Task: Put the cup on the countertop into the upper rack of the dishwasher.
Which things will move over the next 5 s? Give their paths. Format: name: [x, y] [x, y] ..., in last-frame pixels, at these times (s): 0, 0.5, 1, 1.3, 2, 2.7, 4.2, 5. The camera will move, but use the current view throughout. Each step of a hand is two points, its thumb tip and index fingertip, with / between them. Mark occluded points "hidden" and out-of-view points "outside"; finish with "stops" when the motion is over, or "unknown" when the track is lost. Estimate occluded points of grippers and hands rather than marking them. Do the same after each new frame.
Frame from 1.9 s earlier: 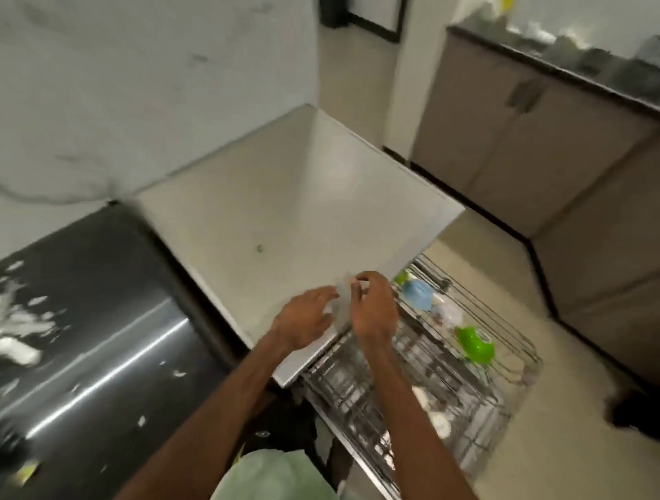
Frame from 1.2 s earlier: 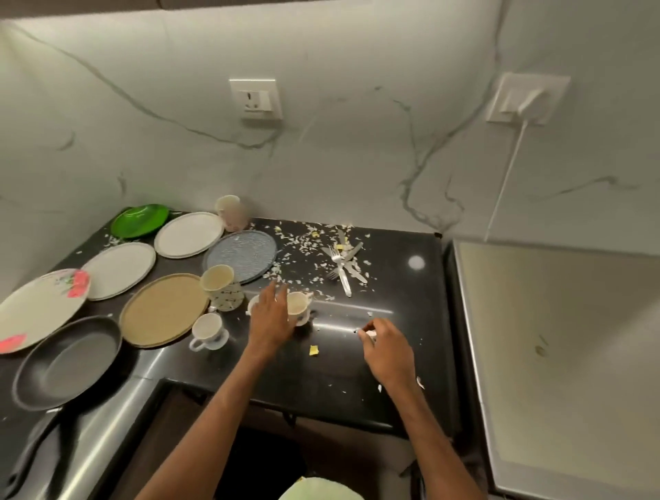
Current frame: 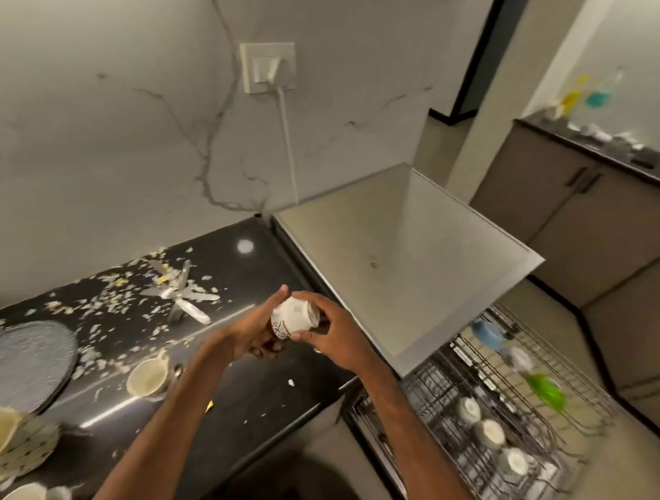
small white cup with dark pattern: [294, 318] [418, 294] [517, 333] [478, 383] [453, 385] [444, 389] stops
left hand: [285, 287]/[291, 341] [433, 266]/[424, 293] [503, 302]/[493, 281] [489, 315]/[492, 285] [486, 314]/[494, 284] [485, 314]/[494, 284] [486, 314]/[492, 285] [350, 300]/[346, 287]
right hand: [293, 337]/[296, 295] [427, 299]/[432, 280] [524, 337]/[539, 331] [474, 372]/[493, 380] [452, 373]/[470, 386] [440, 376]/[460, 390] [460, 386]/[468, 392] [386, 294]/[387, 298]

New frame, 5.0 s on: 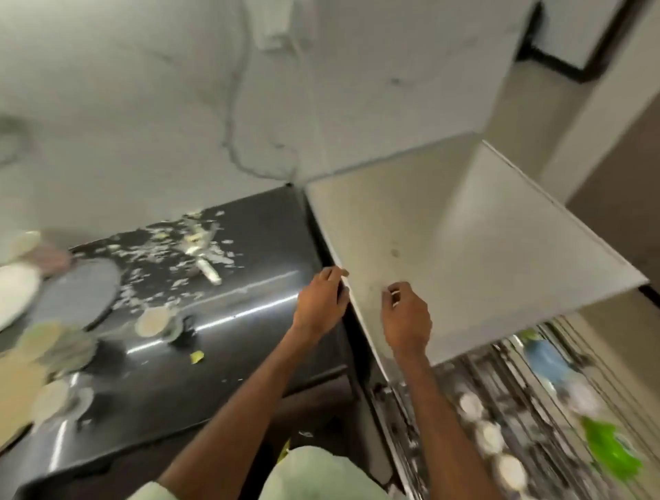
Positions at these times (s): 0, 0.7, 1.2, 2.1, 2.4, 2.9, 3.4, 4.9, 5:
small white teacup with gold rim: [157, 323] [151, 317] [264, 288] [544, 387] [492, 397] [477, 377] [472, 372] [460, 377] [459, 377]
left hand: [346, 289]/[347, 273] [181, 323]/[159, 303] [275, 272]/[289, 294] [522, 340]/[522, 300] [515, 348]/[533, 311] [510, 345]/[531, 313] stops
right hand: [387, 290]/[390, 293] [241, 305]/[249, 307] [273, 306]/[295, 274] [528, 409]/[551, 382] [475, 410]/[497, 388] [458, 389]/[477, 370] [452, 370]/[474, 365] [452, 396]/[473, 374] [455, 404]/[472, 385]

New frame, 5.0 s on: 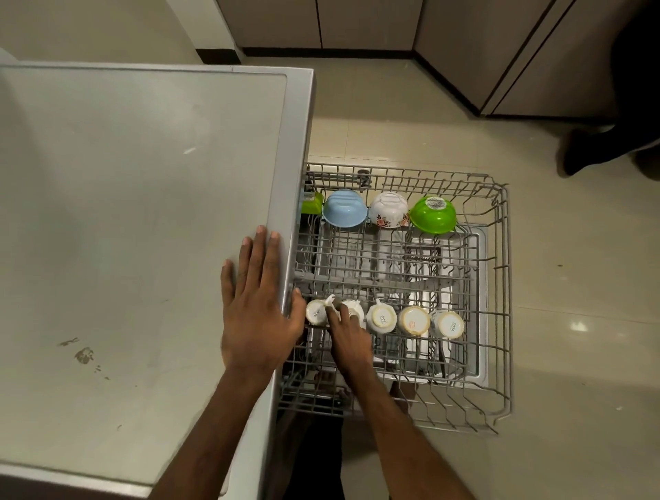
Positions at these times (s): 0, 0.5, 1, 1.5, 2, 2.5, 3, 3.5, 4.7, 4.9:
small white teacup with handle: hidden hidden hidden outside outside outside outside [350, 354] [289, 304] [287, 304]
left hand: [294, 291]/[270, 236] [298, 289]/[271, 240] outside/[132, 465] outside outside outside outside [289, 369]/[287, 368] [289, 278]/[283, 231] [289, 277]/[282, 231]
right hand: [340, 338]/[332, 305] [364, 363]/[357, 329] [227, 408]/[225, 398] outside outside outside outside [350, 356]/[347, 329] [279, 308]/[302, 300] [279, 309]/[301, 301]

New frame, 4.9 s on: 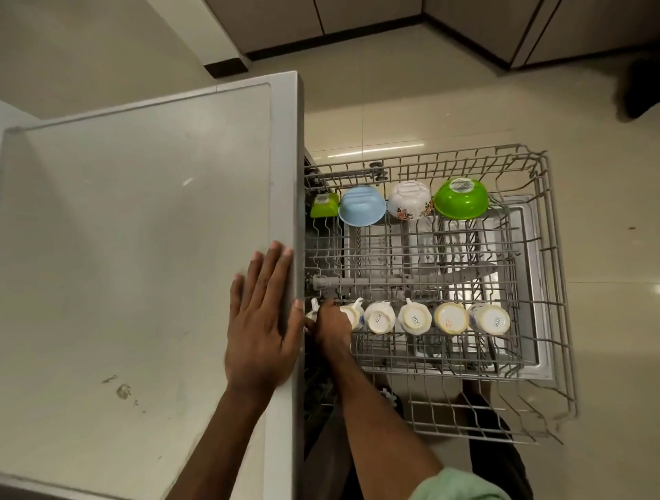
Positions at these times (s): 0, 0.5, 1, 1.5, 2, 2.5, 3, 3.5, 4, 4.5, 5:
left hand: [297, 300]/[283, 253] [297, 300]/[284, 252] [297, 301]/[284, 253] [296, 301]/[283, 253] [296, 301]/[282, 253] [295, 300]/[282, 253] [295, 326]/[283, 286] outside outside outside outside
right hand: [305, 321]/[327, 309] [322, 318]/[333, 311] [329, 318]/[333, 315] [318, 317]/[328, 303] [326, 337]/[320, 305] [352, 349]/[349, 309] [348, 369]/[348, 320] outside outside outside outside

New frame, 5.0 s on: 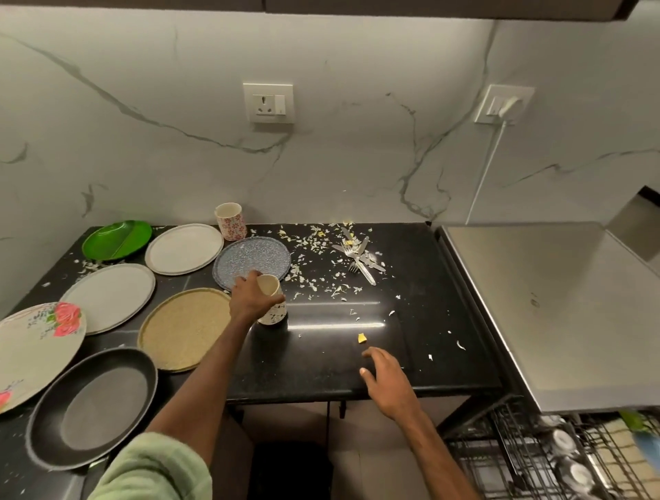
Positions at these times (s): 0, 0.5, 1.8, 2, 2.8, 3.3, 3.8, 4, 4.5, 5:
cream dotted mug: [269, 298] [388, 342] outside outside outside outside outside outside outside hidden
left hand: [285, 299]/[259, 277] [375, 316]/[381, 352] outside outside outside outside outside outside outside [528, 356]/[530, 361]
right hand: [362, 368]/[362, 350] [384, 368]/[407, 319] outside outside outside outside outside outside outside [538, 370]/[530, 358]

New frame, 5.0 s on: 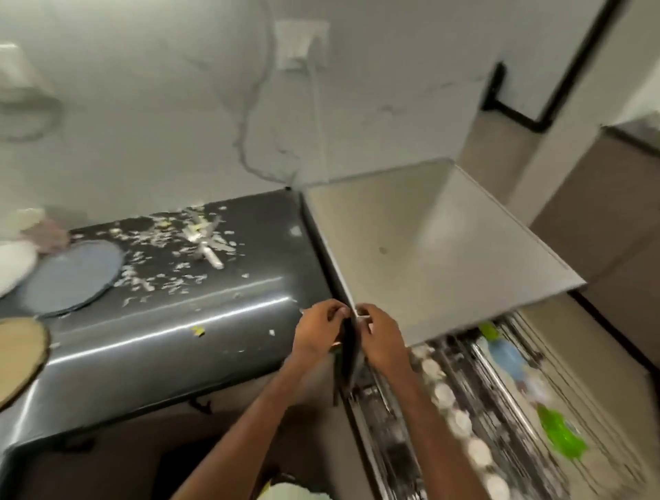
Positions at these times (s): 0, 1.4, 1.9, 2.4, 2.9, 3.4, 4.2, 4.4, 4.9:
mug with red floral pattern: [43, 231] outside outside outside [19, 218] [259, 276] [530, 454] [524, 462] [482, 452]
left hand: [345, 310]/[349, 314] [61, 274]/[37, 269] [73, 281]/[45, 272] [74, 282]/[46, 275] [91, 256]/[126, 258] [292, 322]/[276, 278] [456, 459]/[458, 395] [459, 472]/[464, 420] [433, 473]/[451, 440]
right hand: [359, 320]/[357, 309] [32, 239]/[18, 222] [33, 244]/[41, 238] [66, 251]/[58, 249] [117, 257]/[94, 245] [310, 299]/[311, 294] [494, 429]/[470, 428] [486, 483]/[475, 496] [458, 496]/outside

